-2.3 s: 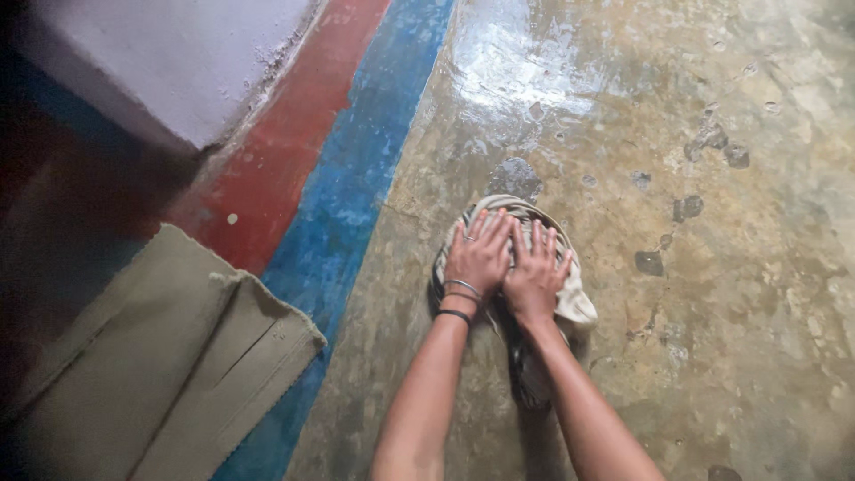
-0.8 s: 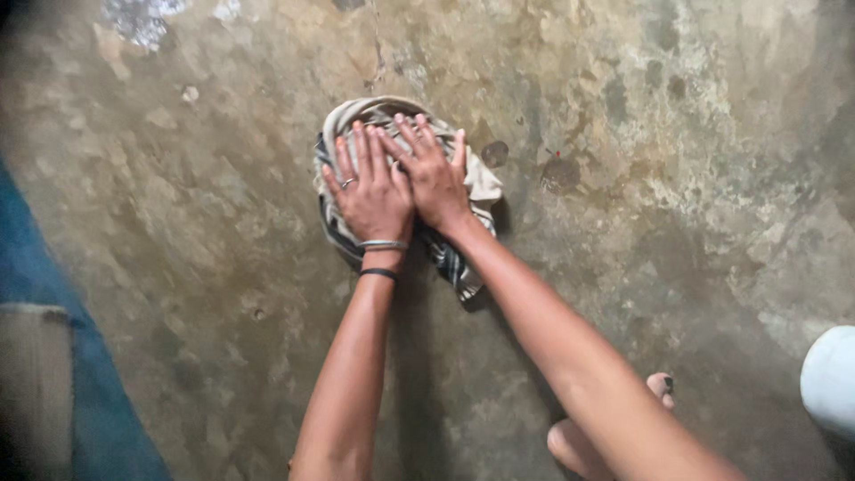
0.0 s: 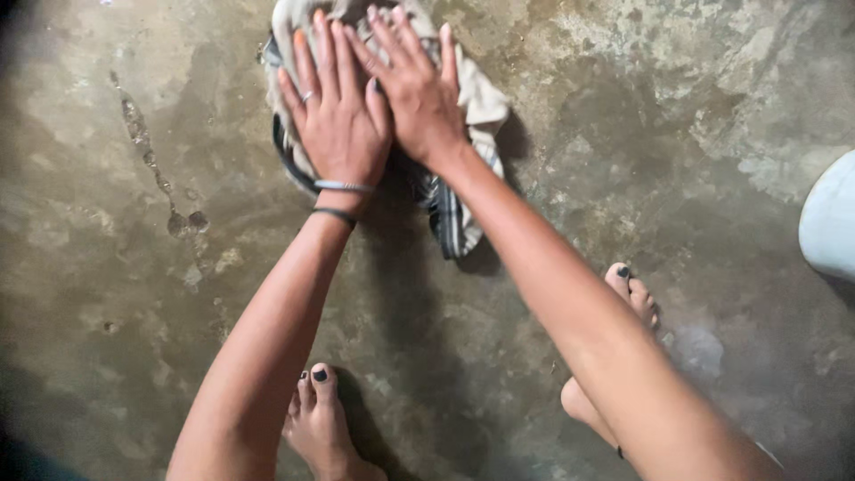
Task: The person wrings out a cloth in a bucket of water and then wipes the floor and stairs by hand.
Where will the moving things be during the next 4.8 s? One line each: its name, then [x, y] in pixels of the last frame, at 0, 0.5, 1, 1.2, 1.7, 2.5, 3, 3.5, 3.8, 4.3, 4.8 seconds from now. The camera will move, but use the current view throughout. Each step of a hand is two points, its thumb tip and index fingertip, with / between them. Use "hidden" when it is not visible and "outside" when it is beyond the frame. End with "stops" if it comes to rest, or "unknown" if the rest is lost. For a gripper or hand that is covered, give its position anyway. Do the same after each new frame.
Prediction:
beige cloth with dark stripes: [385, 107] [462, 203] [394, 62] [467, 0] [549, 165] outside [721, 54] [507, 148] outside [574, 179] [283, 143]
left hand: [377, 86]/[337, 27] [469, 200]/[474, 137] [388, 52]/outside outside [548, 156]/[548, 92] outside [746, 32]/outside [495, 137]/[473, 72] outside [587, 169]/[592, 103] [254, 129]/[206, 70]
right hand: [377, 77]/[351, 28] [465, 192]/[486, 146] [384, 53]/outside outside [542, 155]/[547, 100] outside [725, 34]/outside [489, 136]/[484, 74] outside [572, 166]/[597, 110] [259, 126]/[229, 67]

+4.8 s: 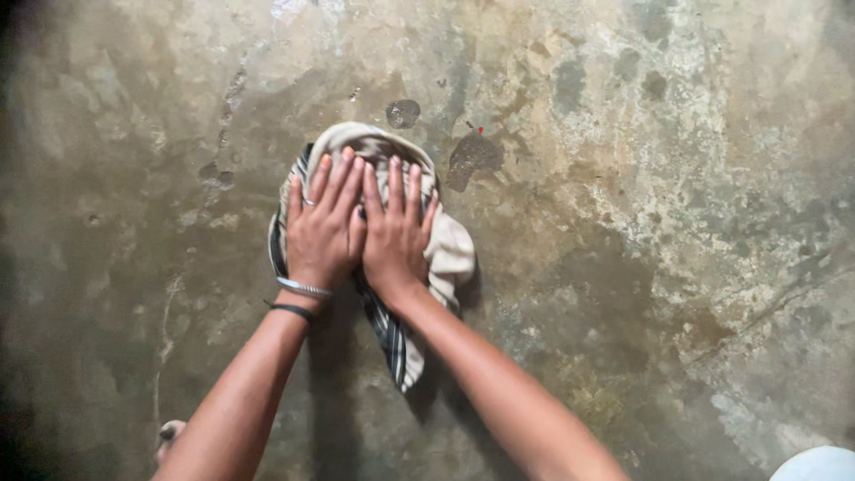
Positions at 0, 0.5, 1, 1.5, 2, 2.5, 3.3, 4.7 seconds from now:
beige cloth with dark stripes: [370, 230] [414, 404] [374, 251] [247, 287] [382, 364] [321, 157] [416, 363] [568, 403]
left hand: [358, 210]/[355, 158] [406, 397]/[373, 350] [364, 241]/[344, 191] [232, 291]/[184, 248] [382, 358]/[353, 307] [310, 143]/[284, 90] [416, 345]/[395, 295] [582, 382]/[593, 334]
right hand: [359, 208]/[369, 164] [403, 396]/[386, 349] [369, 241]/[364, 193] [221, 295]/[190, 245] [387, 354]/[372, 303] [313, 146]/[304, 93] [409, 343]/[408, 297] [599, 396]/[616, 364]

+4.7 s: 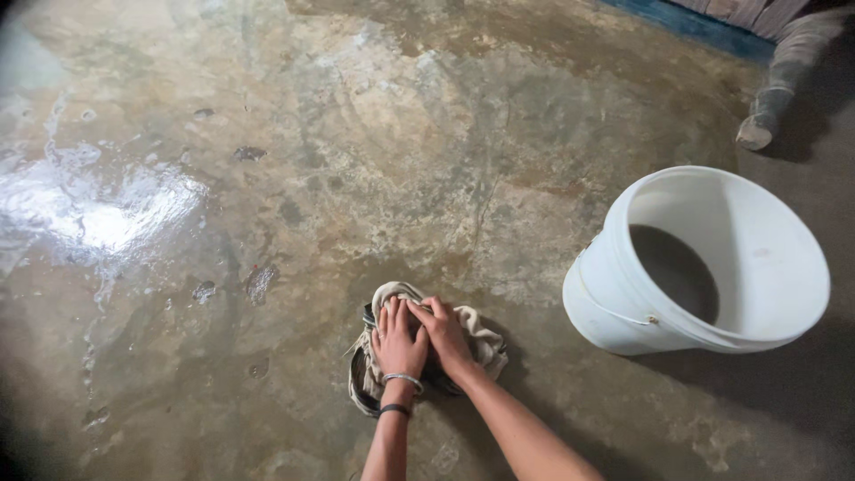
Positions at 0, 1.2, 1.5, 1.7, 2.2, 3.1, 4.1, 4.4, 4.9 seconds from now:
beige cloth with dark stripes: [421, 347] [653, 240] [655, 229] [639, 236] [674, 226] [699, 205] [694, 186] [744, 111] [738, 153]
left hand: [422, 330]/[401, 301] [643, 208]/[644, 192] [638, 219]/[639, 211] [636, 224]/[637, 221] [635, 209]/[636, 181] [626, 216]/[620, 201] [666, 230]/[643, 151] [673, 179]/[658, 153] [747, 149]/[745, 103]
right hand: [424, 326]/[411, 302] [653, 205]/[649, 193] [589, 244]/[579, 232] [588, 268]/[581, 255] [699, 225]/[701, 197] [772, 196]/[767, 167] [730, 172]/[722, 141] outside/[848, 60] [704, 169]/[666, 155]

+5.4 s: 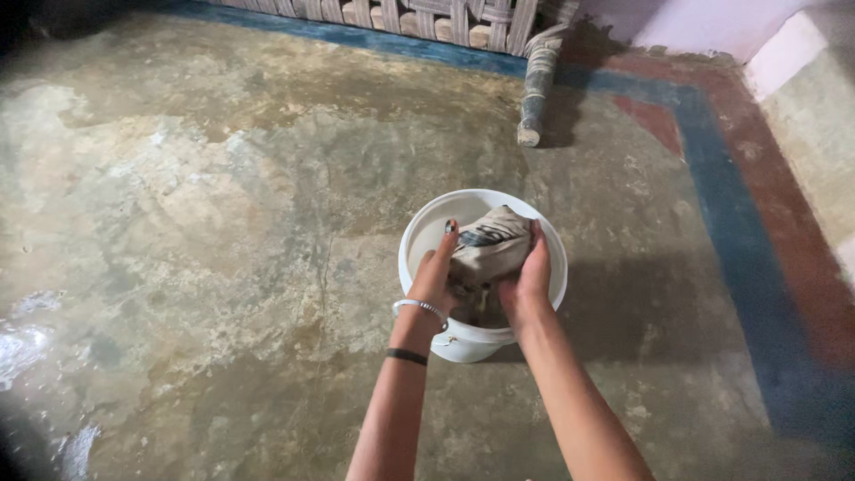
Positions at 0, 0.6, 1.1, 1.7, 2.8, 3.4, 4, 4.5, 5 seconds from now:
beige cloth with dark stripes: [489, 249] [502, 251] [508, 243] [507, 234] [504, 251] [572, 230] [637, 214] [776, 258] [787, 251]
left hand: [454, 234]/[456, 244] [479, 235]/[481, 234] [498, 222]/[493, 234] [511, 227]/[499, 227] [478, 226]/[483, 228] [554, 224]/[532, 210] [610, 206]/[582, 206] [726, 256]/[748, 253] [751, 252]/[769, 245]
right hand: [535, 224]/[510, 215] [526, 222]/[527, 229] [524, 225]/[517, 226] [527, 232]/[515, 241] [518, 229]/[515, 221] [589, 212]/[579, 193] [665, 185]/[660, 190] [800, 244]/[813, 229] [802, 243]/[815, 234]

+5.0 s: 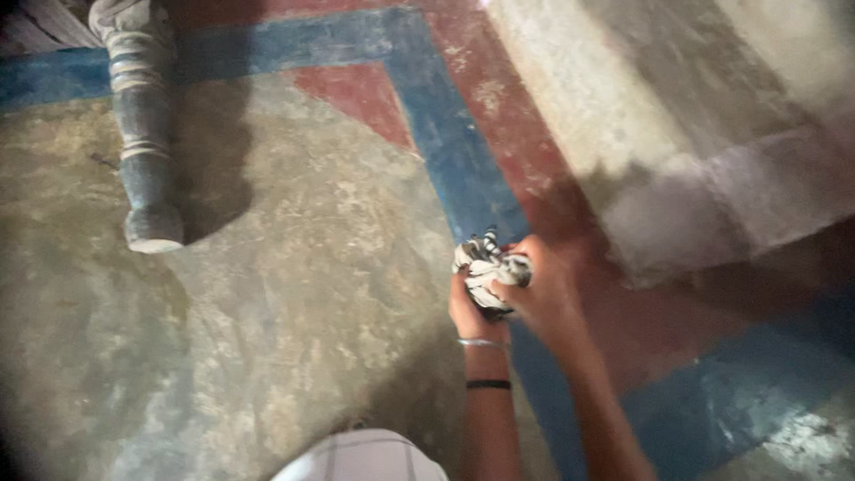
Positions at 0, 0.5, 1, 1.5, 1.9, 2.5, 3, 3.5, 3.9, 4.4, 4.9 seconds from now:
beige cloth with dark stripes: [490, 273] [444, 198] [371, 204] [356, 193] [335, 182] [369, 121] [390, 101] [382, 128] [386, 128] [423, 127] [419, 121]
left hand: [462, 268]/[480, 248] [402, 231]/[433, 205] [352, 209]/[360, 192] [356, 210]/[356, 199] [329, 194]/[334, 181] [355, 107]/[353, 103] [376, 125]/[344, 124] [396, 130]/[363, 114] [390, 115]/[362, 112] [420, 138]/[405, 106] [418, 132]/[417, 103]
right hand: [495, 282]/[509, 256] [446, 222]/[474, 199] [372, 189]/[381, 178] [362, 156]/[358, 137] [325, 181]/[328, 153] [378, 93]/[352, 78] [394, 76]/[394, 57] [378, 141]/[369, 106] [395, 107]/[390, 85] [424, 137]/[412, 113] [415, 119]/[424, 99]

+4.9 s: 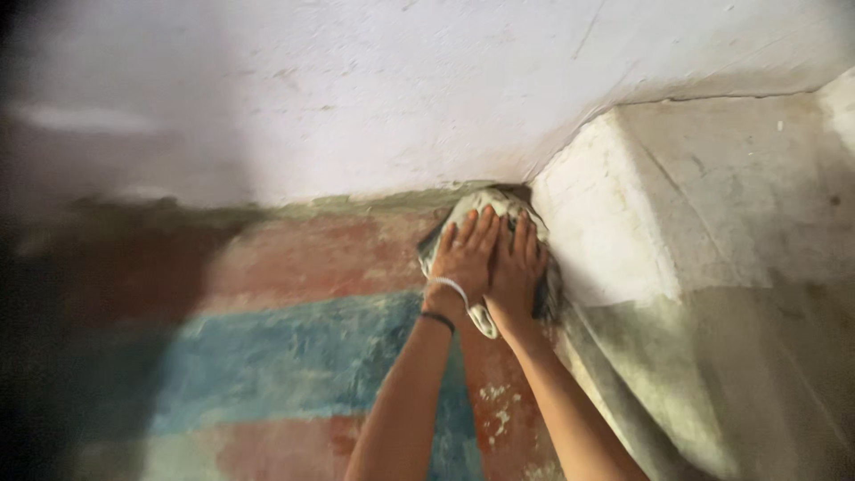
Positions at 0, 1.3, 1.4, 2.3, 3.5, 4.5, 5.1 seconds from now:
beige cloth with dark stripes: [489, 250] [505, 201] [510, 198] [428, 209] [162, 181] [171, 190] [171, 195]
left hand: [483, 264]/[493, 216] [517, 196]/[498, 152] [515, 191]/[500, 150] [429, 220]/[399, 175] [159, 193]/[93, 183] [173, 186]/[91, 163] [173, 203]/[99, 178]
right hand: [484, 250]/[506, 217] [496, 178]/[526, 149] [489, 181]/[526, 148] [389, 207]/[412, 158] [134, 200]/[112, 147] [166, 203]/[127, 152] [163, 217]/[121, 167]

